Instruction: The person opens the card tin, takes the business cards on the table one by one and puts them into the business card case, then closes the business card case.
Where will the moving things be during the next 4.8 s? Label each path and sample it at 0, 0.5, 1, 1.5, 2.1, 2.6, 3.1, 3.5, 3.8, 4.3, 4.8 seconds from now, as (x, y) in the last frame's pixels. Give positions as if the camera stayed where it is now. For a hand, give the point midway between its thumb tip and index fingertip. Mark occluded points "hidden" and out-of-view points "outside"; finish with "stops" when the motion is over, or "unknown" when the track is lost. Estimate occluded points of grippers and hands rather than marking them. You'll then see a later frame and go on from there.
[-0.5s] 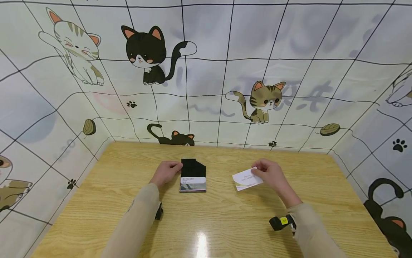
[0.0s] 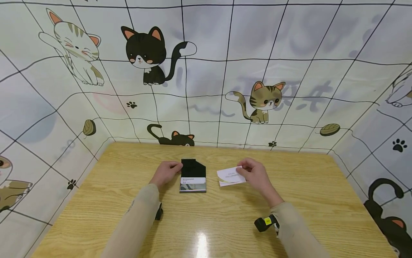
white business cards: (231, 176) (215, 174) (201, 174) (194, 175) (192, 176) (193, 176) (193, 179) stops
right hand: (240, 168) (224, 167) (211, 168) (204, 170) (202, 171) (202, 171) (202, 176) (202, 178) stops

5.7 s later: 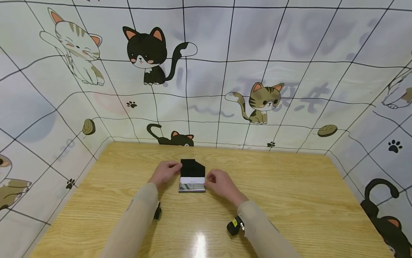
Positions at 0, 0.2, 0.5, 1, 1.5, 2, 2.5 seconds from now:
left hand: (184, 166) (184, 166) (184, 166) (184, 167) (183, 170) (182, 178) (183, 185)

